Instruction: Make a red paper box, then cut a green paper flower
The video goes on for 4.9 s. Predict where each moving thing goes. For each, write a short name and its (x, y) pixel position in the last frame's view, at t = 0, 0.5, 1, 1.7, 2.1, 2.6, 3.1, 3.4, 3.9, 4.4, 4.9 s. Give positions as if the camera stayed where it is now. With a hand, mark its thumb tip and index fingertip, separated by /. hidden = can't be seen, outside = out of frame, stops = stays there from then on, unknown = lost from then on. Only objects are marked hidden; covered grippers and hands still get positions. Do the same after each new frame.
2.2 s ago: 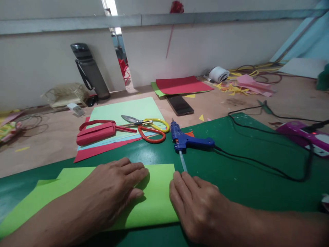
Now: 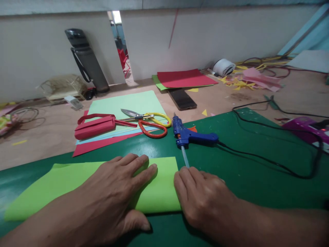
lime green paper sheet: (98, 189) (97, 188) (97, 189) (98, 188) (99, 187) (99, 186) (100, 184) (101, 184) (101, 187) (109, 189) (116, 189)
left hand: (155, 233)/(156, 177) (154, 236)/(157, 174) (158, 240)/(156, 174) (158, 236)/(158, 173) (158, 234)/(157, 174) (159, 229)/(158, 172) (157, 229)/(157, 173) (159, 227)/(158, 172) outside/(157, 172) (162, 235)/(159, 174) (142, 225)/(138, 171)
right hand: (190, 185)/(185, 192) (189, 185)/(185, 191) (190, 185)/(184, 190) (190, 184)/(184, 190) (190, 185)/(184, 189) (191, 184)/(184, 189) (192, 183)/(184, 188) (190, 181)/(184, 188) (164, 213)/(162, 177) (159, 243)/(158, 177) (163, 224)/(159, 179)

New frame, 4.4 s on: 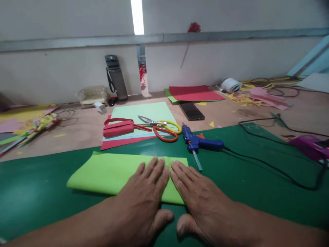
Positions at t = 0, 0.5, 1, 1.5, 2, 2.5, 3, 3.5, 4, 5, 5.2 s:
lime green paper sheet: (131, 177) (135, 179) (136, 178) (134, 177) (133, 175) (130, 177) (134, 173) (133, 177) (131, 180) (123, 177) (122, 175)
left hand: (175, 217)/(171, 171) (158, 208)/(153, 167) (128, 182)/(122, 157) (134, 223)/(136, 170) (128, 241)/(132, 174) (130, 232)/(132, 173) (120, 192)/(134, 168) (118, 188)/(134, 167) (118, 190)/(133, 169) (140, 204)/(150, 190) (138, 204)/(145, 195)
right hand: (171, 226)/(170, 174) (173, 213)/(171, 175) (174, 216)/(171, 174) (174, 217)/(170, 171) outside/(125, 196) outside/(189, 206) (146, 195)/(133, 198) (162, 206)/(145, 204) (212, 213)/(190, 213) (189, 231)/(177, 220) (167, 234)/(161, 208)

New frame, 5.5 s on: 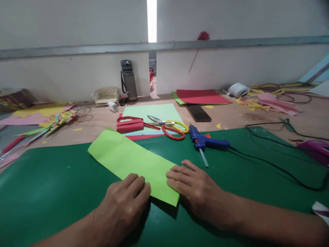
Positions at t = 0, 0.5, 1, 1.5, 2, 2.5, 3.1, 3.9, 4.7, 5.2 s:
lime green paper sheet: (136, 164) (132, 158) (131, 156) (132, 153) (132, 154) (132, 155) (132, 155) (131, 156) (133, 155) (134, 158)
left hand: (145, 190)/(150, 192) (147, 182)/(145, 191) (149, 174)/(140, 183) (148, 173)/(141, 182) (148, 169)/(150, 168) (148, 169)/(151, 177) (141, 177)/(152, 170) (158, 215)/(169, 179) (168, 230)/(172, 178) (155, 232)/(157, 182)
right hand: (177, 187)/(167, 187) (179, 169)/(171, 165) (185, 168)/(174, 152) (184, 165)/(173, 152) (183, 167)/(174, 170) (185, 168)/(170, 169) (185, 168)/(172, 170) (167, 208)/(168, 175) (179, 190)/(178, 175) (175, 189)/(174, 178)

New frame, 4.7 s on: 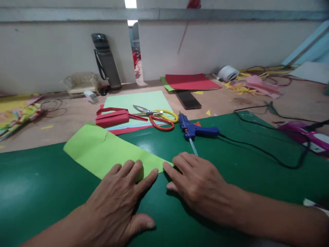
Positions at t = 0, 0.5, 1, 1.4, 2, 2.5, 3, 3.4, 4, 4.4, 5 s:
lime green paper sheet: (114, 154) (116, 156) (112, 160) (110, 163) (109, 162) (113, 160) (108, 164) (110, 158) (109, 162) (113, 160) (107, 162)
left hand: (156, 231)/(161, 173) (142, 237)/(144, 180) (114, 235)/(118, 193) (145, 246)/(143, 194) (137, 240)/(138, 202) (136, 236)/(137, 203) (136, 220)/(138, 192) (145, 206)/(138, 179) (119, 229)/(124, 205) (125, 208)/(128, 197) (121, 181)/(135, 164)
right hand: (168, 186)/(167, 170) (164, 184)/(163, 173) (166, 180)/(162, 171) (158, 177)/(161, 180) (126, 183)/(136, 172) (138, 157)/(144, 153) (144, 153)/(142, 153) (151, 163)/(142, 161) (154, 162)/(145, 162) (166, 174)/(166, 178) (153, 156)/(154, 144)

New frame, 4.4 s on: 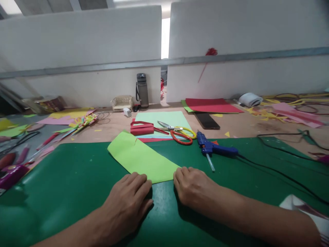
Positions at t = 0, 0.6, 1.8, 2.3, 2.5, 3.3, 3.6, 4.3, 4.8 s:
lime green paper sheet: (143, 159) (145, 154) hidden (161, 175) (149, 166) (144, 152) stops
left hand: (150, 196)/(153, 189) (152, 170)/(162, 160) unknown
right hand: (183, 181)/(183, 186) (176, 157)/(175, 151) (145, 197)/(146, 151) (154, 133)/(149, 129) (165, 148)/(157, 139) (158, 171)/(161, 176) (157, 165)/(163, 171) (159, 163)/(166, 168) (158, 164)/(166, 169)

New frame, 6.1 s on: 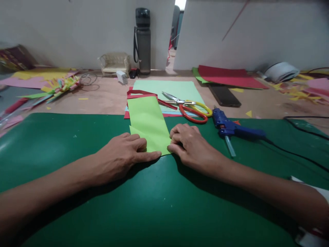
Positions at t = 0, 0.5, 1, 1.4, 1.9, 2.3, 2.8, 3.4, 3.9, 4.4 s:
left hand: (141, 155)/(161, 156) (140, 157)/(164, 156) (142, 157)/(161, 158) (126, 165)/(142, 163) (145, 180)/(158, 159) (137, 180)/(151, 163) (135, 177)/(148, 165) (135, 176)/(147, 165) (141, 175)/(148, 167) (138, 187)/(147, 166)
right hand: (170, 143)/(176, 151) (173, 146)/(175, 150) (173, 145)/(175, 150) (173, 146)/(175, 150) (172, 146)/(175, 150) (158, 159)/(167, 159) (157, 161)/(169, 158) (177, 155)/(190, 154) (186, 144)/(181, 149) (182, 150)/(171, 154)

